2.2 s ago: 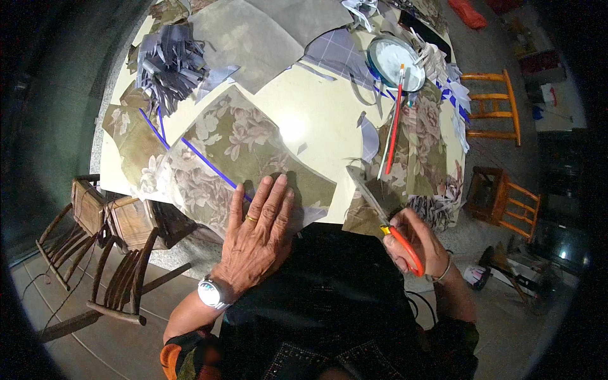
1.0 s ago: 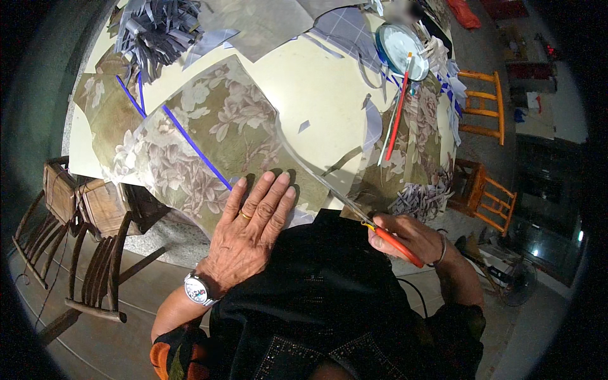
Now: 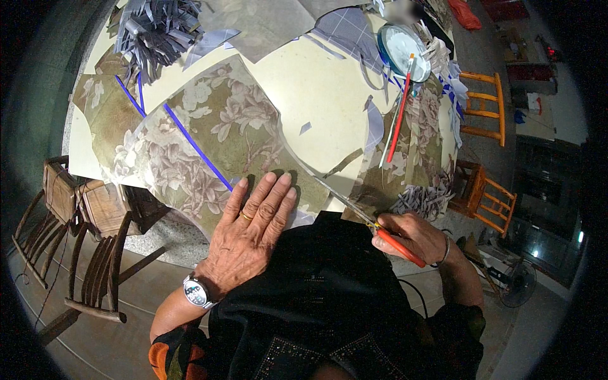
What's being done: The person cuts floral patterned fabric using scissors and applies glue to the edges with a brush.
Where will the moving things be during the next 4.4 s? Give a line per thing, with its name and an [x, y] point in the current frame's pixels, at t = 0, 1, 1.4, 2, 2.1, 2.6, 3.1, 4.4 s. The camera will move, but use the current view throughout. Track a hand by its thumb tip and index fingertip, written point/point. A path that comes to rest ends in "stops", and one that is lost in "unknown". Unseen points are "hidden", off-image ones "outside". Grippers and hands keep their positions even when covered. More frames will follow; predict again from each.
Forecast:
red and yellow handled scissors: [371, 221] [362, 228] [360, 229] [353, 226] [353, 226] [351, 228] [349, 228] [345, 230]
olive floral fabric panel with blue stripe: [219, 144] [226, 148] [225, 148] [227, 149] [227, 149] [227, 149] [227, 150] [233, 153]
left hand: [271, 229]/[291, 190] [274, 238]/[294, 201] [273, 238]/[295, 201] [274, 239]/[297, 204] [274, 239]/[298, 205] [274, 239]/[298, 205] [275, 238]/[296, 203] [279, 246]/[305, 210]
right hand: [372, 245]/[388, 240] [361, 255]/[372, 249] [361, 254]/[368, 253] [351, 250]/[364, 250] [352, 251]/[364, 249] [350, 251]/[364, 249] [349, 251]/[362, 252] [340, 252]/[344, 245]

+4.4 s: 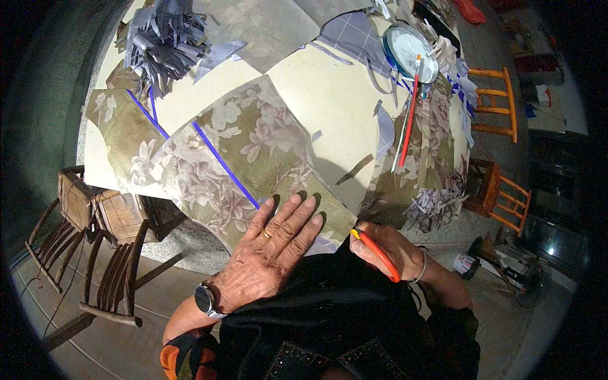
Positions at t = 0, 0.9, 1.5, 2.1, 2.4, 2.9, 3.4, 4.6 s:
red and yellow handled scissors: [359, 236] [357, 237] [363, 242] [364, 242] [359, 232] [357, 226] [358, 224] [381, 235]
olive floral fabric panel with blue stripe: [247, 163] [249, 162] [254, 166] [258, 161] [258, 151] [264, 174] [264, 174] [273, 182]
left hand: [294, 253]/[319, 217] [300, 250]/[324, 214] [306, 254]/[328, 219] [316, 253]/[331, 212] [304, 229]/[314, 171] [296, 142]/[316, 117] [299, 140]/[295, 128] [317, 139]/[309, 138]
right hand: [354, 257]/[358, 250] [346, 245]/[354, 245] [347, 252]/[340, 238] [346, 247]/[335, 232] [347, 246]/[350, 240] [350, 244]/[358, 236] [351, 245]/[361, 236] [366, 243]/[369, 239]

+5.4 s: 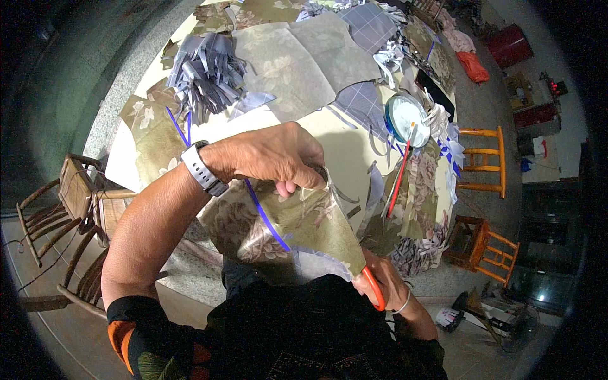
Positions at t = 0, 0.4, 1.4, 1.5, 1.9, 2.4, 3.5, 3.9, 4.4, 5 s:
red and yellow handled scissors: [368, 273] [364, 264] [360, 255] [360, 254] [358, 251] [356, 250] [356, 253] [355, 252] [354, 250] [408, 226]
olive floral fabric panel with blue stripe: [282, 218] [279, 219] [278, 222] [278, 223] [277, 222] [275, 221] [278, 224] [279, 227] [279, 226] [311, 197]
left hand: [322, 187]/[312, 185] [323, 190]/[310, 189] [321, 192]/[308, 189] [320, 193]/[307, 190] [320, 193]/[308, 190] [318, 191]/[304, 188] [325, 196]/[316, 194] [327, 200]/[315, 197] [328, 199]/[318, 195] [340, 140]/[336, 128]
right hand: [349, 278]/[351, 270] [348, 275]/[352, 269] [357, 272]/[354, 263] [358, 271]/[355, 265] [351, 270]/[359, 261] [350, 267]/[357, 258] [346, 270]/[355, 265] [346, 268]/[354, 261] [345, 267]/[353, 262] [402, 243]/[395, 249]

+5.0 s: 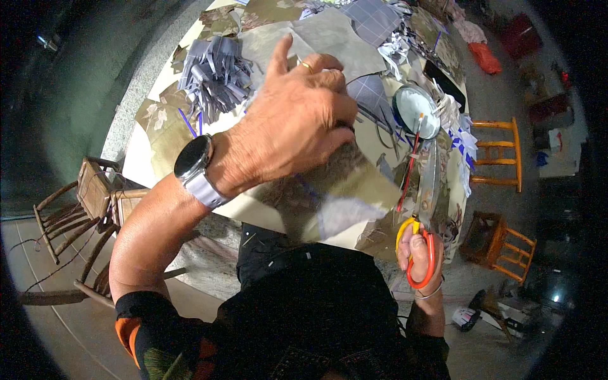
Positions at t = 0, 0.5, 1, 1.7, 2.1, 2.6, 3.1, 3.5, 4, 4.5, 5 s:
red and yellow handled scissors: [418, 218] [420, 223] [399, 231] [390, 236] [387, 233] [375, 242] [376, 245] [370, 247] [366, 259] stops
olive floral fabric panel with blue stripe: [315, 188] [289, 118] [263, 174] [279, 185] [282, 190] [289, 199] [270, 164] [263, 183] [277, 200] [282, 204] [281, 204]
left hand: [344, 132]/[339, 120] [231, 114]/[229, 123] [210, 206]/[200, 194] [300, 162]/[292, 107] [298, 162]/[293, 106] [302, 189]/[308, 137] [309, 258]/[317, 187] [284, 247]/[307, 219] [288, 268]/[313, 248] [290, 276]/[315, 255] [290, 276]/[315, 254]
right hand: [412, 236]/[405, 242] [409, 239]/[404, 246] [389, 249]/[390, 252] [382, 255]/[387, 255] [381, 252]/[383, 253] [372, 259]/[377, 270] [373, 258]/[379, 273] [368, 262]/[374, 275] [370, 282]/[371, 284] [370, 280]/[377, 279] [365, 286]/[368, 271]

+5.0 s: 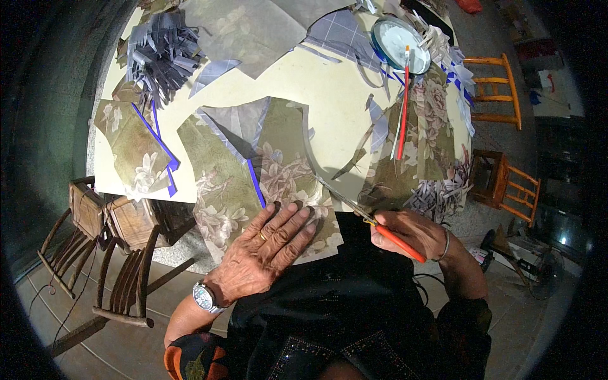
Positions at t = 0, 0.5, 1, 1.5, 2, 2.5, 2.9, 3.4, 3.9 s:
red and yellow handled scissors: [370, 220] [367, 222] [364, 225] [364, 225] [359, 226] [359, 229] [366, 236] [371, 242] [373, 249]
olive floral fabric panel with blue stripe: [259, 176] [259, 175] [263, 177] [264, 179] [269, 184] [269, 184] [272, 183] stops
left hand: [288, 254]/[311, 225] [288, 253]/[311, 224] [295, 254]/[316, 222] [296, 253]/[317, 220] [297, 260]/[320, 229] [294, 261]/[320, 227] [298, 264]/[322, 225] [303, 267]/[328, 221] [303, 270]/[329, 223]
right hand: [374, 251]/[374, 233] [370, 249]/[377, 236] [363, 248]/[378, 242] [366, 247]/[373, 243] [356, 245]/[358, 243] [353, 246]/[358, 242] [352, 244]/[355, 242] [352, 249]/[355, 246] [349, 256]/[347, 245]

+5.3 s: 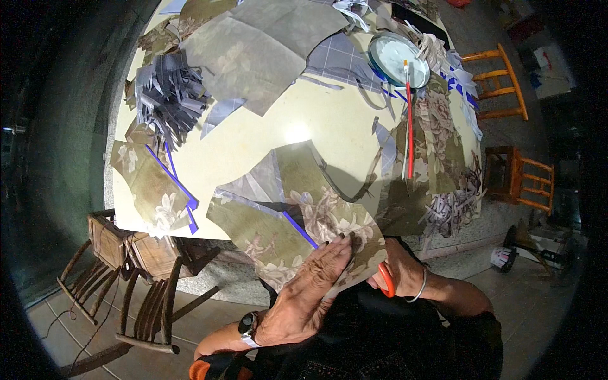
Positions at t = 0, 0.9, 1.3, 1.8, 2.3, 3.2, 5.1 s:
red and yellow handled scissors: [386, 275] [380, 276] [380, 273] [376, 272] [377, 268] [377, 271] [389, 225]
olive floral fabric panel with blue stripe: [295, 217] [293, 223] [293, 225] [294, 226] [294, 228] hidden [295, 189]
right hand: [360, 274]/[352, 258] [357, 273]/[349, 256] [350, 263]/[341, 250] [351, 272]/[338, 253] [349, 275]/[336, 251] [343, 262]/[337, 245] [394, 252]/[400, 253]

